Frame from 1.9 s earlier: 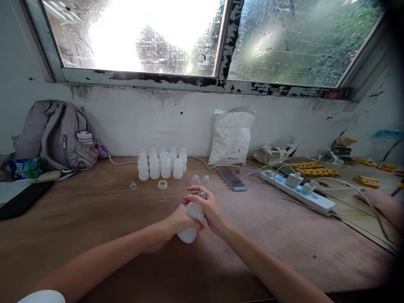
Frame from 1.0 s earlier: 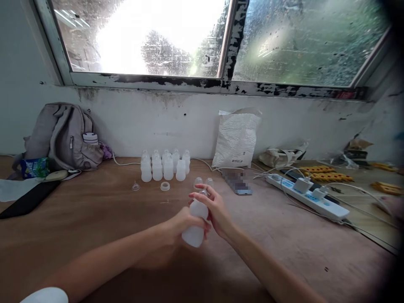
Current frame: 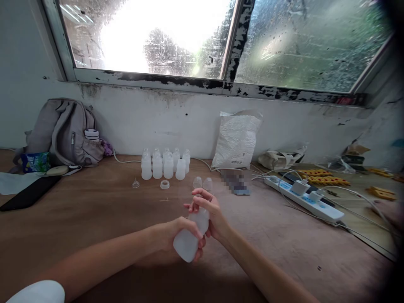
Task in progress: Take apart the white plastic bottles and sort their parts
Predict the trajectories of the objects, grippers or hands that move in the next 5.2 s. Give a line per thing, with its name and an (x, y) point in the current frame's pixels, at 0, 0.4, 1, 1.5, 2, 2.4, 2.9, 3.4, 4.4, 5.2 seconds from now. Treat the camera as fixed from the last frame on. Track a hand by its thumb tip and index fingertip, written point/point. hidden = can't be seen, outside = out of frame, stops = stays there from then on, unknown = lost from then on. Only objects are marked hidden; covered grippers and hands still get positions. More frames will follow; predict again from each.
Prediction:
white plastic bottle body: (191, 237) (174, 202) (177, 203) (167, 207) (163, 214) (164, 206) (159, 177) (131, 167) stops
white screw collar ring: (189, 199) (185, 201) (187, 202) (183, 202) (181, 204) (183, 202) (190, 201) (185, 204) (166, 190) (166, 194)
clear silicone nipple: hidden hidden hidden hidden (187, 203) (189, 202) (195, 199) (189, 203) (167, 187) (169, 194)
left hand: (199, 236)/(206, 239) (176, 211)/(178, 199) (179, 215)/(178, 198) (177, 213)/(175, 201) (171, 206)/(175, 210) (174, 194)/(180, 204) (156, 177)/(169, 171) (137, 167)/(132, 161) (169, 192)/(169, 182) (168, 198)/(168, 188)
right hand: (193, 198)/(193, 195) (190, 197)/(189, 197) (192, 195)/(190, 200) (190, 201)/(187, 196) (189, 209)/(187, 200) (191, 202)/(189, 200) (192, 200)/(191, 195) (187, 204)/(185, 198) (169, 189)/(171, 189) (169, 194)/(171, 191)

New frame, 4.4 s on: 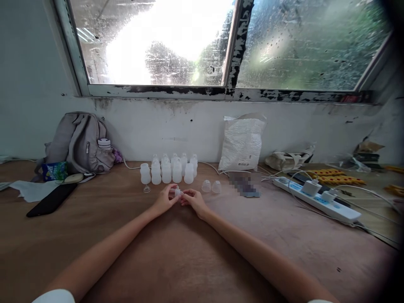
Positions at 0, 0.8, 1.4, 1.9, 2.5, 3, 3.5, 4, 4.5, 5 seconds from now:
clear silicone nipple: (178, 191) (181, 198) (181, 197) (184, 194) (176, 193) (167, 195) (154, 188) stops
left hand: (180, 196)/(179, 186) (180, 201)/(178, 191) (177, 196)/(178, 190) (178, 205)/(176, 198) (176, 199)/(177, 189) (168, 198)/(167, 193) (159, 189)/(156, 186) (157, 190)/(154, 189) stops
right hand: (181, 193)/(182, 193) (181, 197)/(182, 195) (183, 197)/(185, 193) (187, 194)/(186, 191) (182, 200)/(177, 190) (177, 205)/(174, 196) (187, 195)/(183, 192) stops

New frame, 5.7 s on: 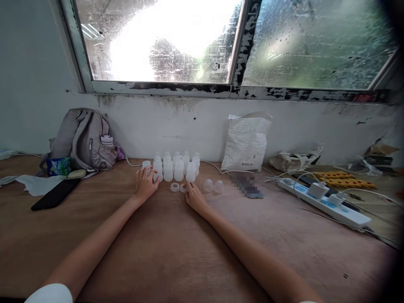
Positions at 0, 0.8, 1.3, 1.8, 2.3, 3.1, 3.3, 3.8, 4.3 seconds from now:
white plastic bottle body: (158, 173) (160, 167) (179, 194) (179, 194) (175, 181) (224, 191) (222, 193) (217, 194) (210, 205)
clear dome bottle cap: (158, 158) (156, 147) (177, 168) (175, 170) (165, 166) (200, 184) (200, 183) hidden hidden
white screw collar ring: (158, 163) (157, 154) (178, 175) (177, 179) (170, 172) (228, 179) (225, 180) (219, 181) (208, 184)
clear silicone nipple: hidden hidden hidden hidden hidden (231, 173) (227, 173) (220, 173) (208, 177)
left hand: (159, 175)/(157, 172) (163, 147)/(161, 147) (183, 158)/(184, 156) (183, 168)/(178, 168) (175, 161)/(170, 165) (205, 192)/(204, 182) (203, 189)/(202, 178) (211, 181)/(210, 175) (219, 188)/(217, 187)
right hand: (189, 192)/(184, 188) (179, 183)/(179, 173) (181, 182)/(170, 197) (173, 196)/(173, 195) (172, 193)/(175, 189) (217, 187)/(217, 188) (215, 189)/(216, 190) (210, 193)/(211, 194) (203, 204)/(203, 201)

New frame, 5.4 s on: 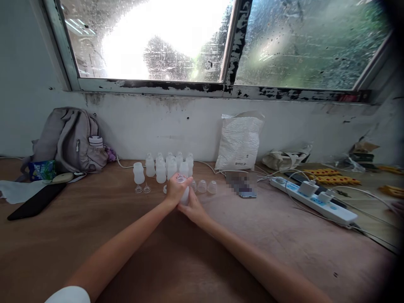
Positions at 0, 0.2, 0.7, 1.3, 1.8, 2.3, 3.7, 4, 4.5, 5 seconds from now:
white plastic bottle body: (184, 194) (178, 209) (180, 207) (184, 201) (186, 198) (186, 198) (181, 202) (157, 173) (149, 171) (150, 173)
white screw collar ring: (181, 180) (178, 195) (182, 195) (185, 192) (188, 190) (177, 183) (170, 203) stops
clear silicone nipple: (180, 177) (177, 193) (183, 192) (186, 189) (189, 187) (176, 180) hidden (170, 200) stops
left hand: (191, 179)/(187, 181) (190, 192)/(185, 189) (183, 197)/(186, 192) (182, 199)/(187, 190) (183, 194)/(186, 183) (183, 192)/(183, 179) (184, 201)/(183, 191) (158, 167)/(154, 162) (153, 166)/(147, 163) (154, 168)/(147, 166)
right hand: (179, 203)/(182, 186) (177, 213)/(175, 200) (175, 214)/(176, 198) (178, 208)/(180, 194) (180, 206)/(182, 195) (180, 205)/(182, 194) (178, 209)/(179, 196) (182, 203)/(182, 192) (181, 206)/(179, 201) (181, 207)/(178, 201)

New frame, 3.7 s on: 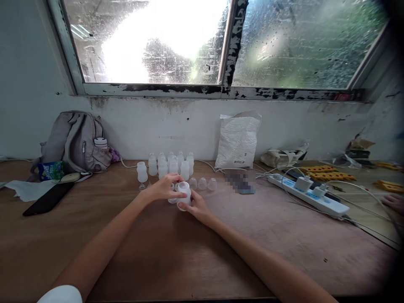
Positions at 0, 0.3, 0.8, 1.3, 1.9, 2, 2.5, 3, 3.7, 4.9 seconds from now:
white plastic bottle body: (183, 197) (160, 171) (152, 170) stops
white screw collar ring: (173, 199) (173, 199) (173, 199) (173, 199) (173, 199) (173, 199) (173, 199) (173, 199) (167, 195) (164, 198)
left hand: (186, 195)/(184, 187) (161, 165)/(158, 161) (156, 165)/(150, 162) (157, 167)/(149, 165) (156, 168)/(150, 165) (156, 167)/(150, 165) (154, 166)/(149, 165) (155, 166)/(147, 160) (168, 203)/(168, 189) (167, 204)/(166, 195)
right hand: (180, 204)/(181, 192) (184, 198)/(183, 189) (183, 201)/(181, 196) (183, 202)/(180, 197) (182, 202)/(179, 198) (182, 202)/(179, 197) (181, 203)/(179, 198) (181, 203)/(178, 197) (172, 193)/(172, 193) (169, 196)/(170, 195)

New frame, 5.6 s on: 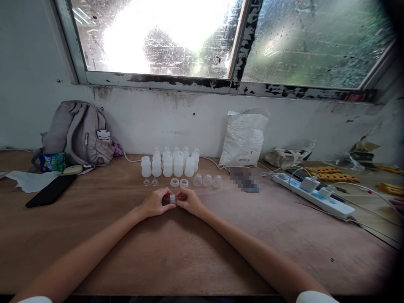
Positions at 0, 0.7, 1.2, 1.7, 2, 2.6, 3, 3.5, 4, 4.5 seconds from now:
white screw collar ring: (172, 199) (173, 195) (172, 195) (172, 195) (172, 192) (176, 191) (185, 183) (175, 181) (165, 182) (164, 183)
clear silicone nipple: (174, 199) (175, 195) (174, 195) (175, 195) (176, 194) (173, 195) (176, 198) (147, 175) (137, 179) (138, 180)
left hand: (175, 206)/(172, 198) (175, 194)/(173, 196) (174, 193)/(173, 196) (174, 195)/(174, 193) (175, 199)/(174, 187) (175, 201)/(174, 188) (175, 198)/(175, 191) (154, 176)/(154, 174) (139, 179)/(139, 176) (140, 179)/(142, 177)
right hand: (175, 201)/(177, 199) (175, 196)/(177, 195) (175, 195)/(178, 194) (176, 196)/(175, 196) (178, 191)/(178, 188) (178, 193)/(176, 186) (185, 186)/(184, 181) (179, 183)/(176, 179) (165, 186)/(163, 183) (167, 186)/(165, 183)

